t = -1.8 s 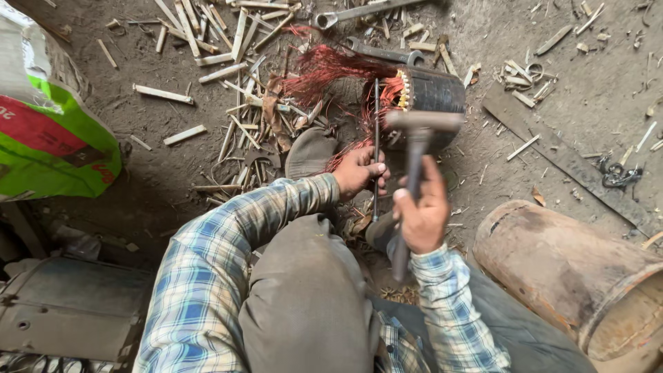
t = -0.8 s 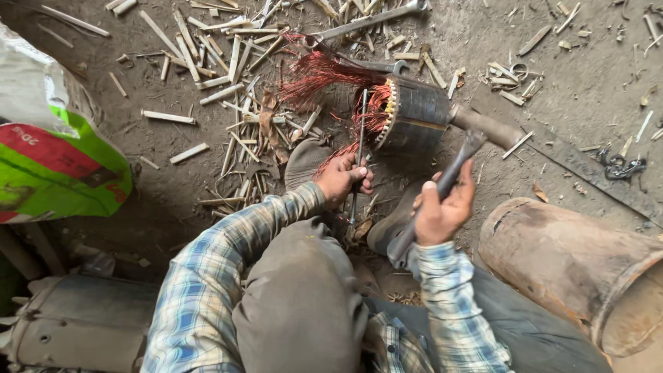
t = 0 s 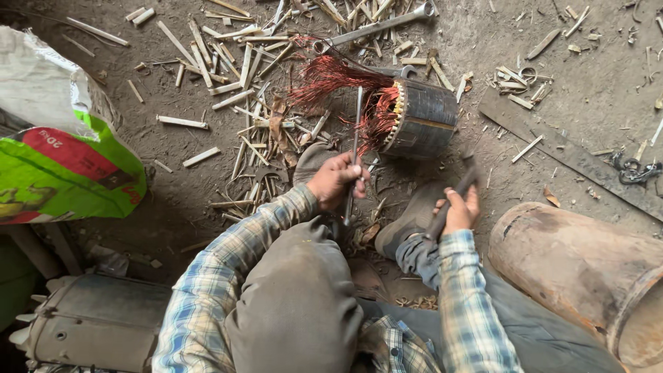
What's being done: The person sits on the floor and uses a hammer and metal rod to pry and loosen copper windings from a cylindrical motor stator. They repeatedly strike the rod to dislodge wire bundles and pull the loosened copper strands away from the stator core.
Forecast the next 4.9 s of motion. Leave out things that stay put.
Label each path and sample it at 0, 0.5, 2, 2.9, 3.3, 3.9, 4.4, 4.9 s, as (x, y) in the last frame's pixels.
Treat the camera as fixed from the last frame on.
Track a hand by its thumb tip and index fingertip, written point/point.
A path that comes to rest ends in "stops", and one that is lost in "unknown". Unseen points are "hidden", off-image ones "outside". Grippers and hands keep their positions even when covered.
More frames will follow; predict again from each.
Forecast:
hammer with metal pipe handle: (456, 197) (449, 212) stops
thin metal rod: (354, 153) (408, 176) (442, 118) (390, 153) (395, 147) (403, 128) (405, 118) hidden
left hand: (360, 169)/(360, 168) (385, 205)/(383, 194) (290, 135)/(301, 149) (377, 201)/(365, 186) (360, 252)/(353, 242) (357, 268)/(362, 256) (383, 274)/(382, 266) (391, 276)/(391, 262)
right hand: (448, 193)/(467, 180) (416, 170)/(402, 150) (428, 103)/(434, 86) (393, 174)/(395, 158) (401, 168)/(399, 150) (411, 151)/(413, 139) (423, 127)/(425, 124) (447, 130)/(440, 117)

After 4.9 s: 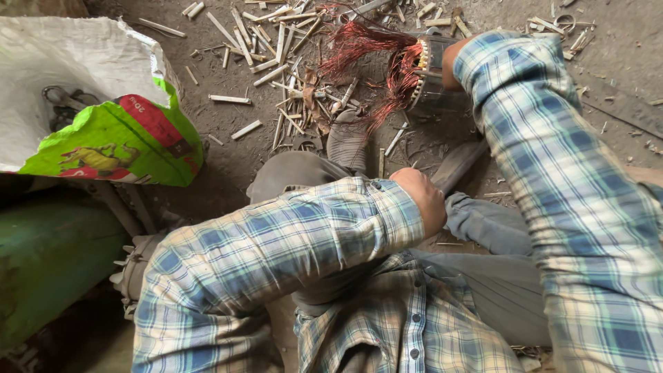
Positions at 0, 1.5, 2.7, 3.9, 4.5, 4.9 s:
thin metal rod: hidden (442, 96) (419, 149) (426, 129) (412, 136) (408, 121)
left hand: (421, 221)/(420, 211) (419, 231)/(420, 224) (402, 69)/(406, 60) (406, 73)/(393, 62) (403, 68)/(395, 56) (402, 60)/(398, 52)
right hand: (467, 78)/(460, 69) (458, 127)/(458, 116) (418, 162)/(424, 142) (434, 157)/(437, 137) (409, 142)/(416, 120) (405, 138)/(411, 120)

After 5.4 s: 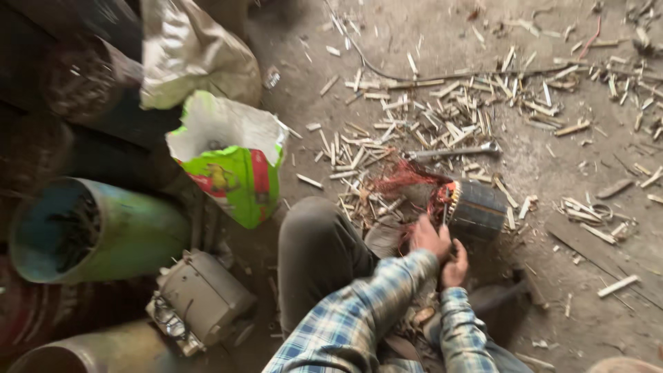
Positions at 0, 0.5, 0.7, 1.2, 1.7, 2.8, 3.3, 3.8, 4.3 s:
hammer with metal pipe handle: (508, 295) (507, 294) (510, 294) (513, 297) (535, 249) (560, 251) (483, 235) (465, 237) (429, 244)
thin metal rod: (445, 220) (446, 231) (444, 220) (446, 230) (451, 232) (428, 228) (424, 231) (422, 231) (408, 241)
left hand: (448, 223)/(431, 213) (454, 238)/(458, 245) (456, 238)/(457, 240) (459, 243)/(458, 244) (457, 243)/(460, 251) (434, 242)/(439, 250) (426, 243)/(434, 252) (423, 246)/(430, 254) (412, 236)/(414, 244)
right hand: (447, 237)/(455, 224) (488, 288)/(529, 302) (480, 291)/(524, 298) (496, 286)/(497, 287) (503, 270)/(538, 248) (534, 276)/(565, 261) (481, 268)/(494, 243) (469, 270)/(479, 247) (436, 270)/(438, 246)

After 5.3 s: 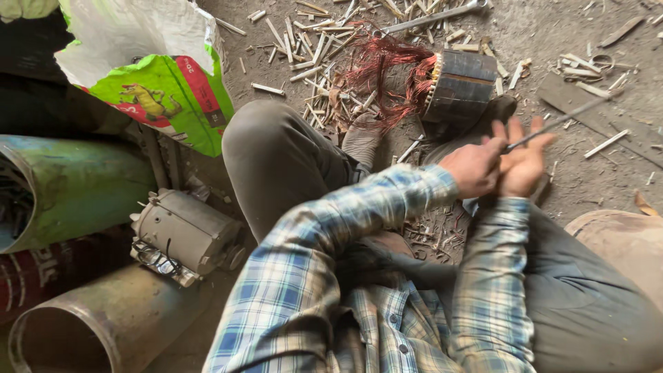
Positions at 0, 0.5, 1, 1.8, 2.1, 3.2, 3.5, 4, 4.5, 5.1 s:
hammer with metal pipe handle: (478, 161) (510, 175) stops
thin metal rod: (544, 128) (534, 165) (527, 193) (515, 201) (515, 200) (503, 182) (499, 185) (503, 191) (540, 195) (591, 200)
rusty pliers: hidden hidden (373, 97) (371, 87) (357, 100) (362, 94) (362, 94) (362, 94) (362, 94) hidden
left hand: (501, 168)/(504, 149) (421, 92)/(415, 83) (379, 150)/(391, 121) (374, 119)/(373, 108) (327, 105)/(318, 105) (392, 78)/(392, 31) (417, 80)/(409, 72) (343, 61)/(345, 63) (390, 46)/(397, 50) (417, 81)/(421, 64)
right hand: (549, 139)/(534, 121) (647, 211)/(625, 205) (522, 186)/(530, 182) (513, 200)/(519, 191) (515, 199)/(521, 191) (508, 186)/(515, 174) (505, 188)/(508, 176) (506, 189)/(509, 179) (506, 163)/(536, 137) (491, 161)/(486, 157)

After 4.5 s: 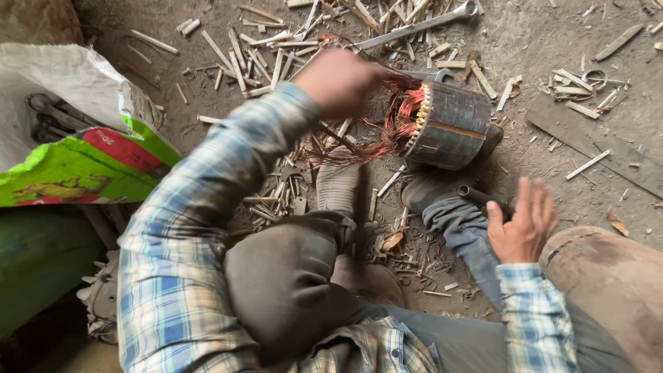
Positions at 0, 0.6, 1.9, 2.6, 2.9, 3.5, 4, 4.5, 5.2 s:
thin metal rod: (519, 211) (568, 218) (568, 218) (568, 218) (568, 218) (568, 218) (568, 218) (568, 218) (562, 219)
small bunch of loose copper strands: hidden (486, 213) (520, 234) (499, 226) (500, 224) hidden hidden hidden hidden
left hand: (363, 83)/(372, 85) (396, 113)/(399, 88) (431, 117)/(436, 95) (356, 133)/(353, 134) (335, 119)/(328, 122) (414, 340)/(456, 319) (394, 276)/(431, 246) (429, 113)/(419, 116) (391, 151)/(388, 133)
right hand: (491, 201)/(523, 174) (478, 209)/(472, 201) (532, 217)/(514, 223) (499, 214)/(487, 215) (500, 214)/(490, 212) outside outside unknown

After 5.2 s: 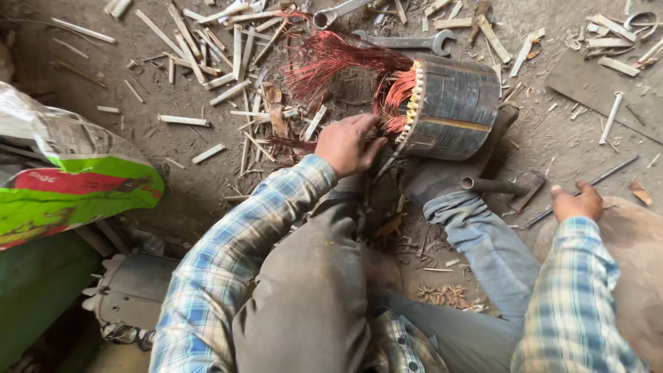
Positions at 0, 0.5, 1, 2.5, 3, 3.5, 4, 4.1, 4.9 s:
thin metal rod: (580, 192) (581, 190) (578, 187) (457, 171) (458, 175) (435, 167) (416, 146) (409, 153) (393, 153)
left hand: (383, 140)/(379, 118) (384, 136)/(383, 128) (383, 138)/(381, 126) (402, 133)/(401, 120) (402, 134)/(402, 122) (401, 133)/(398, 120) (397, 133)/(393, 119) (397, 132)/(393, 118) (366, 180)/(367, 161)
right hand: (550, 183)/(579, 178) (552, 188)/(566, 195) (562, 192)/(570, 197) (514, 216)/(492, 193) (507, 233)/(487, 204) (436, 204)/(441, 193) (419, 190)/(428, 174) (410, 196)/(419, 173) (391, 198)/(394, 170)

